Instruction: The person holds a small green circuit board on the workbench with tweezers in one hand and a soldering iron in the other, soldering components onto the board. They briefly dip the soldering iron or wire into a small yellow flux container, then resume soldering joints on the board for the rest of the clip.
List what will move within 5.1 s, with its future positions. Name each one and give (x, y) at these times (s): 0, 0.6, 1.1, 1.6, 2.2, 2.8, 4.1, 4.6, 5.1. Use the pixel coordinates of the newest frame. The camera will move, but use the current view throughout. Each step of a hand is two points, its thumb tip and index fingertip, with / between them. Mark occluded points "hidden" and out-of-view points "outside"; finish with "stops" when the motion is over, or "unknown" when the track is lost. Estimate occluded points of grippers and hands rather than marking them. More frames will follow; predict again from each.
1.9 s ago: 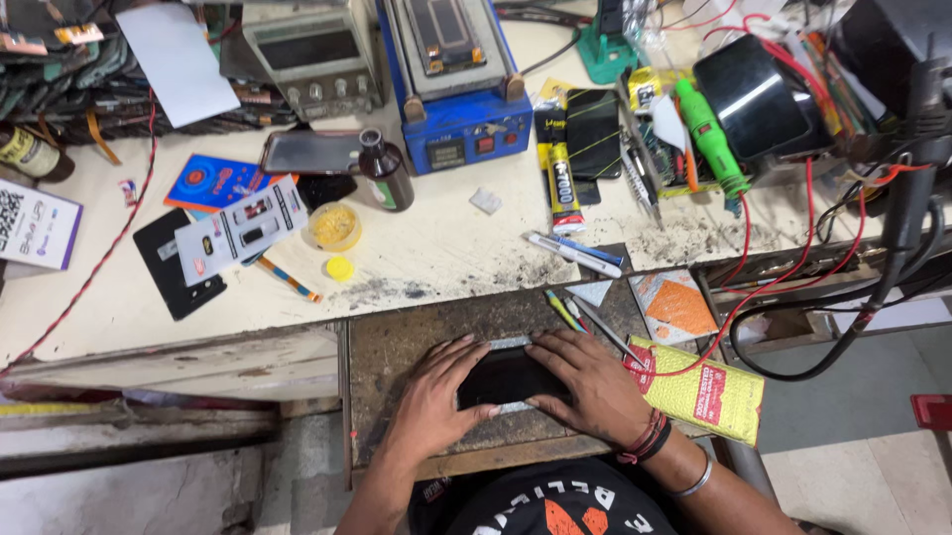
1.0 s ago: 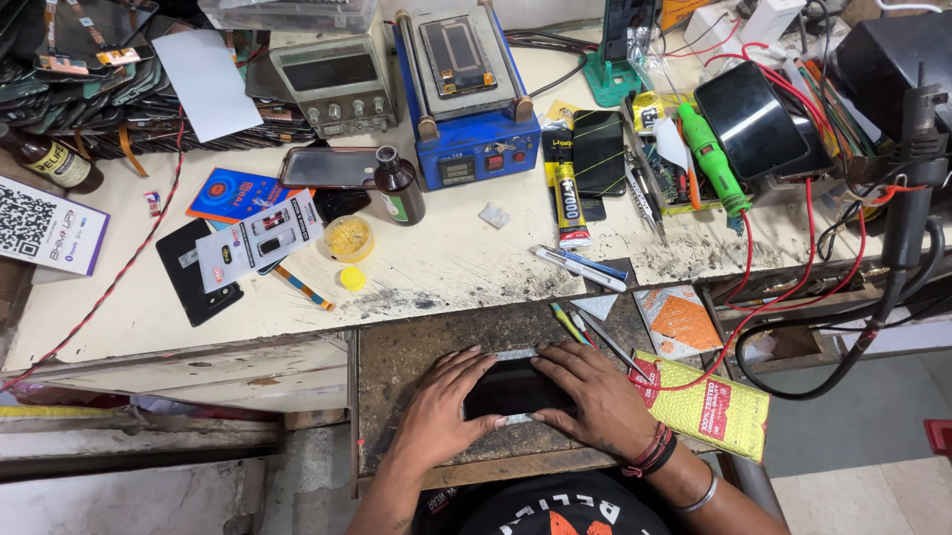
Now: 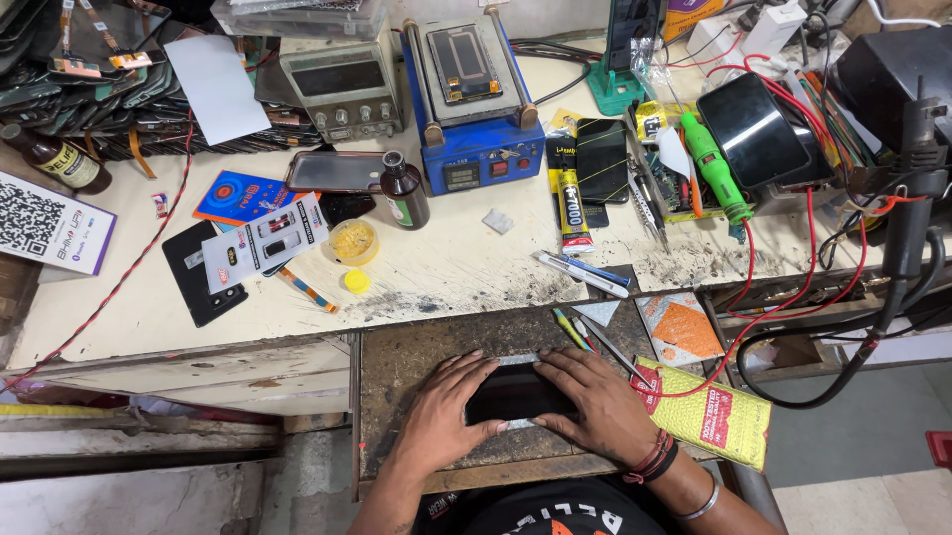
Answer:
black phone screen: (518, 392) (518, 392) (517, 394) (515, 396) (500, 384) (307, 233) (303, 240) stops
rectangular bubble wrap piece: (519, 424) (519, 424) (519, 424) (519, 424) (519, 424) (519, 424) (447, 382) stops
blue and yellow cable: (571, 330) (571, 330) (571, 330) (571, 330) (571, 330) (571, 330) (564, 322) (552, 318) (564, 346)
left hand: (501, 430)/(492, 361) (502, 432)/(491, 359) (501, 428)/(491, 358) (504, 430)/(497, 366) (492, 427)/(475, 368) (308, 264)/(257, 232) (437, 408)/(460, 390) (443, 397)/(461, 381) (442, 396)/(460, 381)
right hand: (537, 422)/(539, 363) (537, 420)/(537, 363) (538, 420)/(537, 365) (542, 422)/(539, 365) (554, 408)/(568, 339) (554, 401)/(552, 367) (559, 338)/(580, 318) (561, 328)/(572, 319) (596, 346)/(598, 335)

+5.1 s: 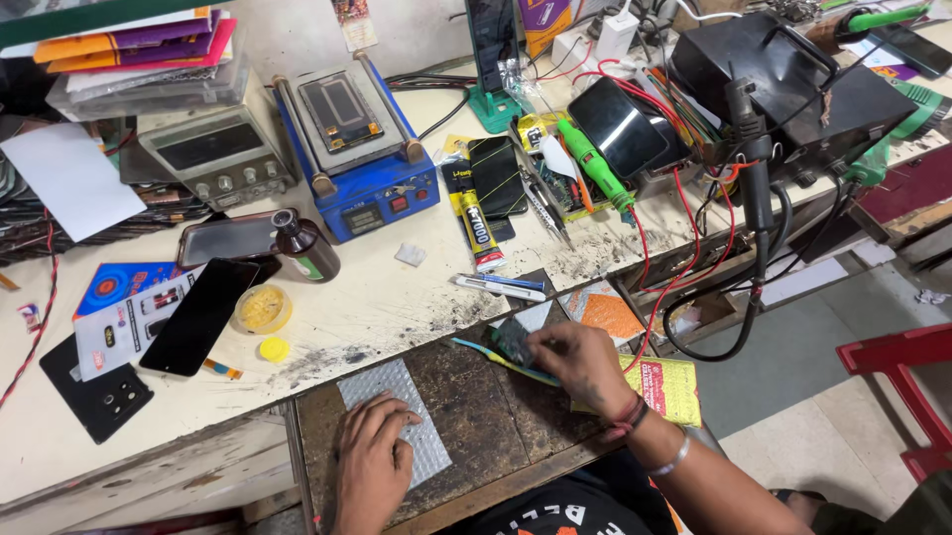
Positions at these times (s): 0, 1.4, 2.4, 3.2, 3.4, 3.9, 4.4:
small green circuit board: (513, 342) (497, 408) (496, 406) (501, 415) (501, 416) (470, 407) (473, 412)
green soldering iron: hidden hidden (648, 339) (603, 377) (601, 377) (594, 376) (581, 378)
left hand: (396, 441)/(411, 420) (483, 436)/(476, 391) (482, 437)/(471, 378) (494, 451)/(476, 383) (490, 443)/(477, 396) (439, 409)/(450, 378) (485, 301)/(491, 275)
right hand: (534, 351)/(534, 339) (810, 84)/(831, 50) (672, 330)/(649, 328) (599, 365)/(611, 371) (597, 366)/(610, 374) (591, 364)/(599, 374) (579, 369)/(586, 379)

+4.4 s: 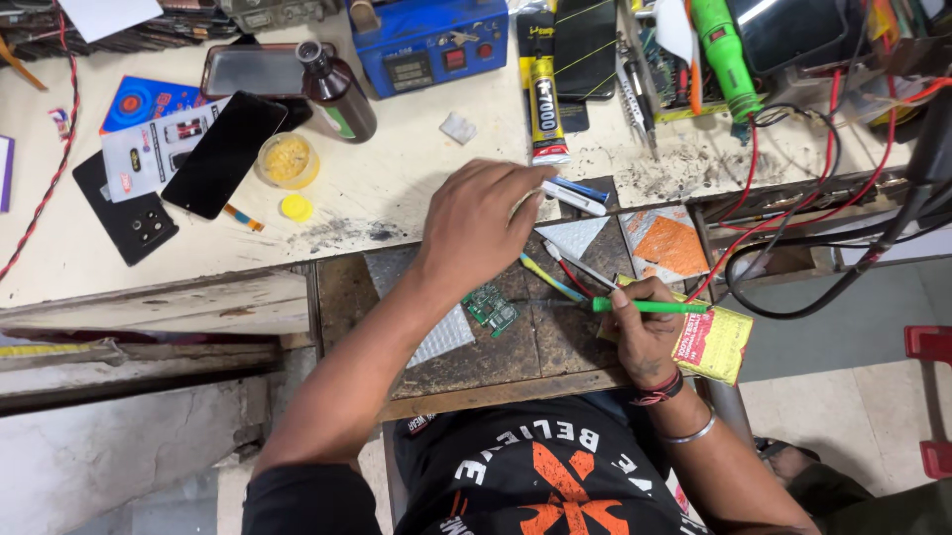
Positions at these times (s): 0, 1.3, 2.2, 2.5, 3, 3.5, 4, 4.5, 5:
green soldering iron: (617, 305) (624, 309) (683, 334) (687, 320) (706, 303) (637, 319) (626, 318) stops
long steel tweezers: hidden (489, 253) (452, 141) stops
slim silver tweezers: (589, 272) (589, 272) (589, 272) (610, 289) (579, 279) (441, 305) (437, 301) (466, 303) (464, 305)
left hand: (533, 202)/(548, 172) (410, 303)/(457, 276) (574, 268)/(583, 267) (583, 269)/(590, 268) (543, 271)/(554, 268) (439, 306)/(420, 293) (450, 301)/(445, 299) (486, 310)/(475, 300) (485, 307)/(479, 304)
right hand: (619, 295)/(623, 307) (628, 298)/(633, 311) (698, 326)/(693, 325) (710, 312)/(697, 318) (735, 289)/(714, 299) (652, 312)/(643, 307) (637, 303)/(628, 313) (629, 305)/(620, 323) (632, 302)/(621, 312)

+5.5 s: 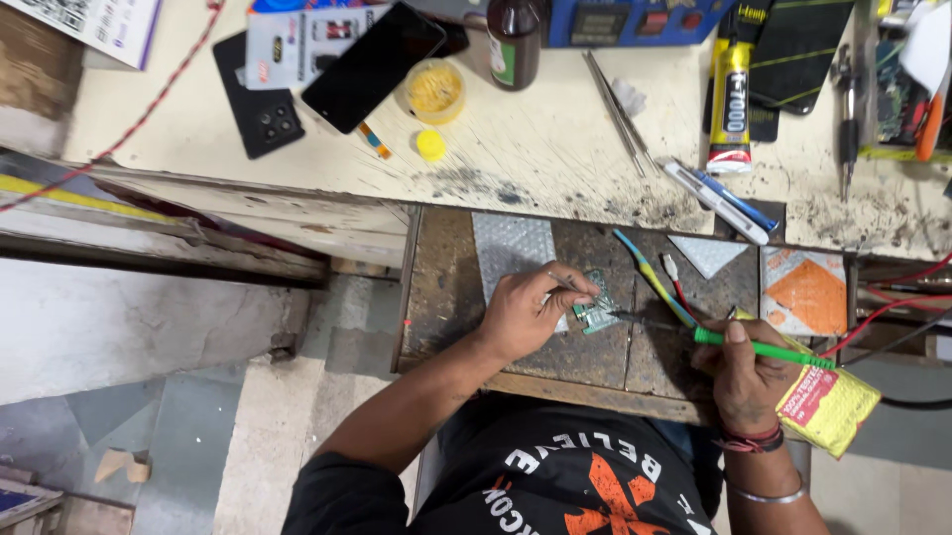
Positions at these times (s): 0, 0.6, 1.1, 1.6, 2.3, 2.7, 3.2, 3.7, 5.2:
black phone screen: (373, 68) (373, 68) (389, 87) (404, 112) stops
green soldering iron: (723, 340) (718, 330) (716, 330) (717, 331) (716, 330) (716, 329) (712, 323) (735, 339) (720, 353)
slim silver tweezers: (565, 285) (403, 96) (445, 123) (461, 131) (485, 126) (494, 128) (456, 207) (550, 296) (564, 307)
round yellow flux container: (434, 91) (438, 93) (483, 140) (511, 161) (519, 159) stops
left hand: (585, 293)/(584, 287) (431, 92)/(412, 89) (474, 126)/(456, 123) (487, 128)/(476, 126) (506, 125)/(493, 123) (516, 126)/(503, 123) (492, 203)/(485, 203) (573, 294)/(574, 295) (577, 309)/(572, 308)
right hand: (738, 325)/(715, 335) (731, 315)/(711, 322) (727, 317)/(708, 324) (730, 317)/(710, 324) (728, 316)/(708, 322) (727, 315)/(707, 321) (723, 309)/(702, 312) (750, 324)/(724, 341) (739, 339)/(721, 348)

